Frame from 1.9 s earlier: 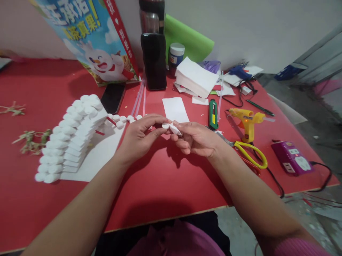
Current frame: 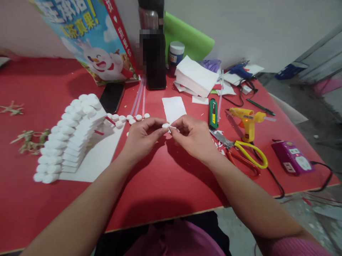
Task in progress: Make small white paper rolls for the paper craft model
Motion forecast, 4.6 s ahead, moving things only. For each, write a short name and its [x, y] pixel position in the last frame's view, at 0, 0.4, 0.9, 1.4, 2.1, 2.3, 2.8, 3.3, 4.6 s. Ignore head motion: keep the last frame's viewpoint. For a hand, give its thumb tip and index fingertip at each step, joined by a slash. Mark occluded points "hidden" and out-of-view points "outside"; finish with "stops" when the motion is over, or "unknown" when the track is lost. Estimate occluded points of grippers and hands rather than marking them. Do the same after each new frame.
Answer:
left hand: [170, 128]/[169, 127] [170, 130]/[167, 126] [164, 126]/[165, 122] [162, 125]/[164, 119] [164, 127]/[170, 123] [163, 128]/[170, 125] [163, 126]/[170, 123] [165, 128]/[171, 124] [169, 127]/[167, 124]
right hand: [170, 129]/[172, 131] [170, 131]/[171, 135] [169, 122]/[168, 135] [169, 128]/[161, 132] [170, 127]/[174, 130] [171, 124]/[174, 127] [170, 119]/[168, 128] [170, 124]/[174, 129] [171, 127]/[171, 130]

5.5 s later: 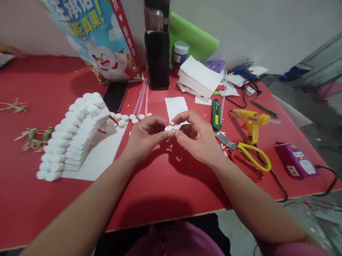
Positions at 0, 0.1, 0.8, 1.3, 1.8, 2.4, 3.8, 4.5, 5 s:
small white rolled paper piece: [172, 128] [172, 128] [170, 129] [169, 135] [172, 132] [172, 143] [171, 144] [169, 125] [170, 124]
left hand: [176, 132]/[168, 128] [176, 132]/[168, 128] [166, 132]/[168, 134] [170, 136]/[170, 137] [168, 135]/[170, 135] [173, 141]/[172, 146] [175, 144]/[170, 146] [171, 131]/[162, 127] [174, 129]/[166, 127]
right hand: [173, 132]/[174, 127] [174, 134]/[173, 127] [175, 134]/[167, 122] [171, 137]/[174, 138] [178, 128]/[177, 126] [179, 141]/[180, 144] [180, 143]/[177, 145] [167, 128]/[171, 125] [170, 125]/[180, 128]

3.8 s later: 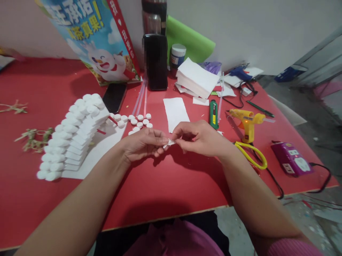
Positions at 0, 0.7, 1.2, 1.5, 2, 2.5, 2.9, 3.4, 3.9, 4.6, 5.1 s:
small white rolled paper piece: [169, 143] [167, 125] [168, 124] [168, 124] [169, 133] [168, 140] [168, 141] [168, 142] [169, 142] [169, 130] [169, 131]
left hand: [173, 143]/[169, 145] [169, 130]/[161, 127] [172, 129]/[164, 126] [172, 128]/[164, 127] [170, 134]/[164, 137] [174, 139]/[167, 143] [174, 140]/[167, 144] [174, 141]/[166, 144] [175, 142]/[166, 146] [172, 133]/[166, 134] [174, 134]/[168, 133]
right hand: [178, 143]/[175, 144] [165, 128]/[169, 125] [169, 125]/[178, 127] [168, 126]/[174, 129] [172, 132]/[173, 127] [174, 138]/[173, 142] [172, 140]/[175, 144] [175, 142]/[173, 143] [173, 137]/[172, 141] [170, 133]/[176, 132] [172, 128]/[175, 129]

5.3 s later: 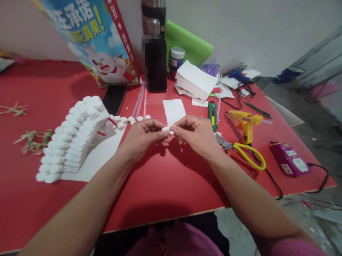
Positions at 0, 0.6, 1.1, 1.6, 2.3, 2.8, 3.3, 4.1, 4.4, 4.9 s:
small white rolled paper piece: [167, 130] [165, 127] [165, 129] [167, 126] [169, 128] [168, 126] [163, 122] stops
yellow hot glue gun: [246, 121] [246, 121] [246, 121] [246, 121] [246, 121] [247, 121] [266, 116] [201, 126] stops
left hand: [173, 133]/[167, 131] [174, 130]/[166, 127] [174, 132]/[166, 130] [172, 128]/[170, 126] [172, 131]/[171, 131] [173, 130]/[168, 131] [167, 126]/[163, 125] [161, 126]/[163, 120] [163, 127]/[165, 120] [164, 127]/[165, 120]
right hand: [169, 127]/[175, 131] [171, 128]/[169, 132] [171, 130]/[166, 133] [170, 126]/[171, 130] [241, 150]/[238, 150] [234, 124]/[237, 127] [237, 121]/[232, 127] [190, 137]/[193, 147] [187, 138]/[194, 148] [188, 137]/[195, 149]

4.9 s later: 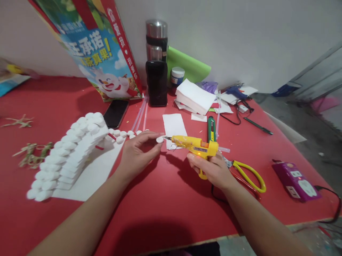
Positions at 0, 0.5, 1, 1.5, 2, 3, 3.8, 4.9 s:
small white rolled paper piece: [161, 139] [161, 139] [160, 137] [162, 140] [161, 137] [162, 138] [163, 138] [169, 146]
yellow hot glue gun: [198, 148] [198, 149] [202, 147] [198, 148] [203, 149] [199, 147] [247, 144] [209, 163]
left hand: [163, 144]/[164, 137] [161, 143]/[163, 137] [163, 141]/[159, 135] [168, 144]/[162, 139] [164, 141]/[160, 138] [165, 142]/[162, 141] [165, 141]/[162, 145] [170, 149]/[168, 150]
right hand: [186, 155]/[194, 168] [186, 156]/[198, 171] [189, 155]/[198, 168] [187, 155]/[197, 169] [189, 158]/[197, 169] [188, 154]/[196, 167] [228, 147]/[227, 158] [195, 166]/[205, 182]

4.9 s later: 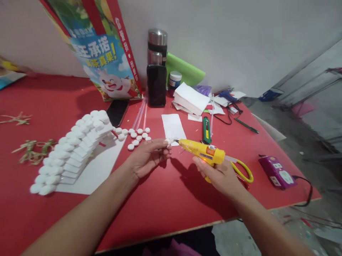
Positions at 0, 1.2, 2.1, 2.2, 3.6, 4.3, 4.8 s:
yellow hot glue gun: [205, 153] [204, 153] [235, 128] [232, 131] [233, 128] stops
left hand: [170, 144]/[168, 145] [167, 143]/[166, 144] [171, 143]/[168, 142] [171, 143]/[168, 140] [171, 145]/[170, 141] [172, 141]/[169, 138] [171, 143]/[166, 140]
right hand: [193, 158]/[202, 172] [193, 157]/[203, 172] [226, 131]/[229, 137] [226, 132]/[226, 135] [177, 140]/[175, 141] [175, 141]/[172, 144] [178, 142]/[171, 144]

